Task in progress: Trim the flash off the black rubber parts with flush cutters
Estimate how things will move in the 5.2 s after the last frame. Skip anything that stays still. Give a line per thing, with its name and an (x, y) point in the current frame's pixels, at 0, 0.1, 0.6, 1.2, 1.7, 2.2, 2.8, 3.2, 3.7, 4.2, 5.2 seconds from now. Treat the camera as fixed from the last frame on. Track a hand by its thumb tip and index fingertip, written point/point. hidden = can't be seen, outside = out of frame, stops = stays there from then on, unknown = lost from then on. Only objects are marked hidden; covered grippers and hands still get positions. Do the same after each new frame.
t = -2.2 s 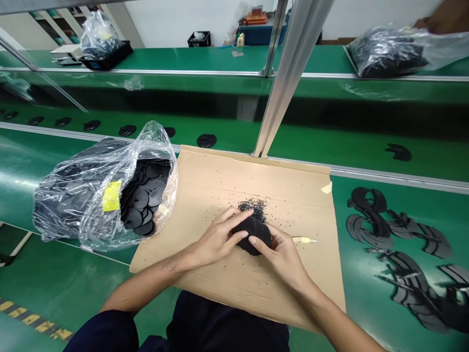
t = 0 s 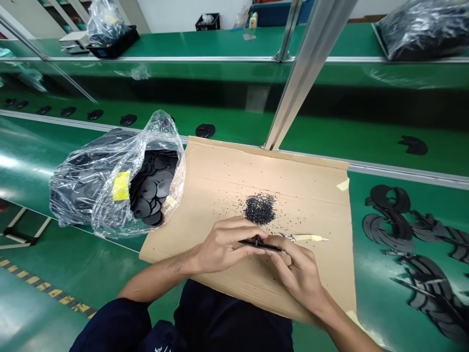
yellow-handled flush cutters: (304, 238) (304, 238) (304, 238) (304, 238) (304, 238) (298, 252) (287, 258) (284, 246) (283, 239) (292, 248) (278, 247)
round black rubber part: (259, 244) (260, 246) (260, 248) (252, 260) (259, 250) (248, 238) (249, 248) (247, 242) (251, 229) (254, 240) (252, 242)
left hand: (266, 249)/(272, 238) (266, 250)/(271, 240) (269, 265)/(276, 240) (264, 255)/(268, 254) (267, 253)/(269, 243) (257, 244)/(261, 234) (257, 256)/(264, 244) (258, 247)/(264, 237) (253, 231)/(253, 225) (245, 233)/(261, 229) (251, 244)/(262, 234)
right hand: (269, 245)/(257, 238) (270, 246)/(258, 239) (268, 247)/(261, 246) (271, 254)/(265, 251) (279, 257)/(278, 237) (292, 256)/(283, 238) (278, 258)/(276, 244) (277, 242)/(278, 231) (273, 236)/(272, 226) (285, 244)/(279, 233) (291, 239)/(279, 236)

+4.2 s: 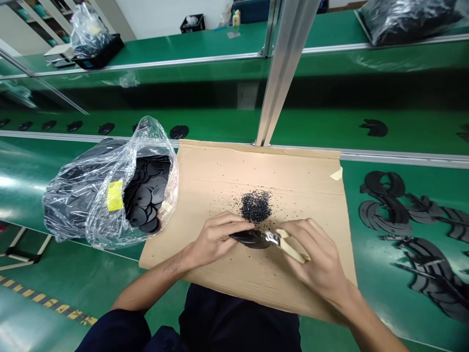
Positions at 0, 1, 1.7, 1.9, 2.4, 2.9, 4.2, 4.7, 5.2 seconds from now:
yellow-handled flush cutters: (284, 242) (273, 242) (298, 246) (296, 251) (314, 240) (312, 227) (323, 229) stops
round black rubber part: (251, 238) (248, 240) (228, 159) (222, 135) (207, 131) stops
left hand: (241, 232)/(256, 226) (247, 242)/(257, 231) (223, 159)/(227, 157) (223, 133)/(223, 132) (190, 194)/(198, 183) (254, 292)/(265, 288) (273, 265)/(267, 260) (160, 184)/(161, 179) (190, 193)/(195, 186)
right hand: (281, 239)/(274, 228) (287, 233)/(275, 231) (297, 247)/(296, 234) (291, 255)/(297, 234) (318, 204)/(311, 199) (318, 235)/(312, 237) unknown

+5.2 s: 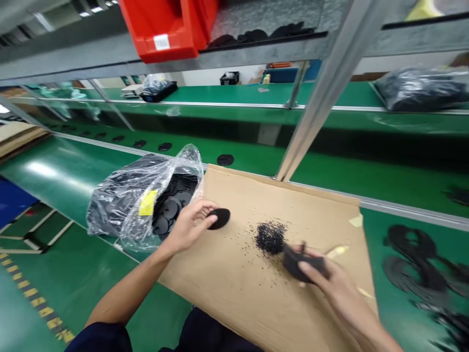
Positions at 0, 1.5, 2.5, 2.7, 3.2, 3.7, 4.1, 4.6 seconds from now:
yellow-handled flush cutters: (337, 254) (337, 254) (328, 265) (332, 264) (296, 273) (295, 271) (296, 267) (307, 262)
curved black rubber part: hidden (282, 277) (261, 255) (262, 260) (269, 266) (269, 265) (270, 261) (266, 247)
flat black rubber disc: (218, 218) (271, 276) (257, 256) (258, 261) (264, 266) (264, 266) (266, 261) (261, 247)
left hand: (215, 214)/(219, 208) (278, 282)/(291, 265) (263, 262)/(268, 252) (264, 266)/(270, 254) (268, 270)/(278, 259) (269, 270)/(280, 259) (271, 268)/(281, 257) (267, 248)/(269, 240)

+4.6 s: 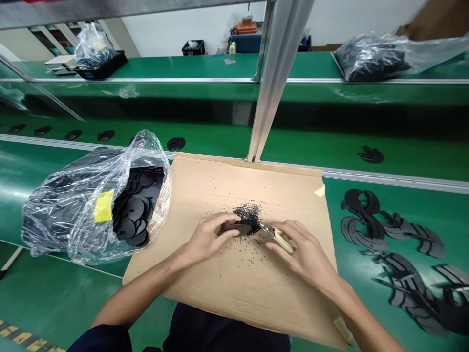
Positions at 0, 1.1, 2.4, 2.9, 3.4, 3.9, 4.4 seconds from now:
yellow-handled flush cutters: (276, 236) (263, 243) (299, 244) stops
curved black rubber part: (371, 154) (371, 154) (371, 154) (367, 148) (348, 163) (315, 189) (243, 245)
curved black rubber part: (239, 228) (240, 245) (209, 147) (188, 139) stops
flat black rubber disc: (237, 228) (238, 244) (208, 147) (188, 139) stops
flat black rubber disc: hidden hidden hidden hidden hidden (158, 185) (236, 226)
left hand: (240, 229)/(242, 220) (240, 243)/(250, 234) (213, 147)/(213, 144) (139, 197)/(147, 193) (143, 203)/(147, 190) (157, 188)/(163, 184) (239, 223)/(244, 216)
right hand: (265, 237)/(264, 225) (270, 235)/(259, 232) (319, 246)/(317, 234) (353, 132)/(352, 152) unknown

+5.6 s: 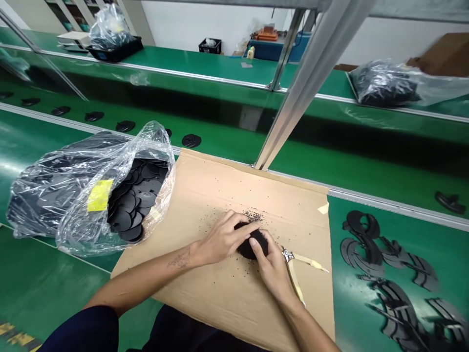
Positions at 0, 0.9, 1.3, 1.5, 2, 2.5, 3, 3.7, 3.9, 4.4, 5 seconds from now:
yellow-handled flush cutters: (295, 262) (295, 262) (295, 262) (295, 262) (295, 262) (295, 262) (295, 262) (290, 262) (259, 249) stops
curved black rubber part: (254, 244) (258, 242) (254, 243) (254, 244) (256, 243) (253, 258) (257, 260) (243, 241) stops
flat black rubber disc: (246, 235) (249, 239) (247, 247) (247, 250) (247, 252) (244, 263) (250, 250) (239, 239) stops
left hand: (247, 234)/(261, 223) (253, 239)/(255, 224) (252, 251)/(263, 239) (252, 256)/(265, 240) (250, 254)/(262, 243) (252, 254)/(262, 257) (253, 253)/(267, 254) (244, 240)/(247, 235) (243, 245)/(247, 238) stops
right hand: (251, 236)/(247, 229) (255, 240)/(248, 235) (255, 249)/(249, 241) (257, 251)/(249, 245) (255, 255)/(247, 246) (251, 260)/(245, 253) (261, 254)/(261, 254) (289, 265)/(283, 245) (266, 257)/(257, 239) (266, 255)/(259, 238) (264, 253)/(257, 242)

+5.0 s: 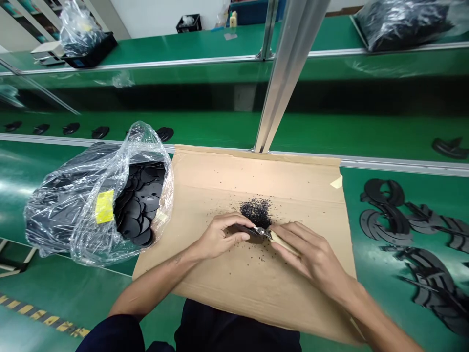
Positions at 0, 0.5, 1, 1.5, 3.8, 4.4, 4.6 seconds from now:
yellow-handled flush cutters: (275, 238) (265, 246) (286, 249) (271, 249) (316, 249) stops
curved black rubber part: (248, 233) (242, 237) (251, 242) (250, 247) hidden hidden hidden
flat black rubber disc: (246, 232) (241, 237) (249, 241) (248, 246) hidden hidden hidden
curved black rubber part: (450, 149) (450, 149) (450, 149) (450, 149) hidden (252, 241) (261, 241)
flat black rubber disc: hidden hidden hidden hidden (152, 195) (237, 228) (251, 233)
left hand: (252, 235)/(254, 227) (253, 238)/(255, 230) (246, 240)/(256, 233) (251, 249)/(262, 240) (153, 207)/(155, 200) (234, 223)/(240, 215) (253, 229)/(260, 217)
right hand: (277, 240)/(268, 230) (265, 239)/(257, 232) (285, 244)/(273, 230) (288, 241)/(268, 237) unknown

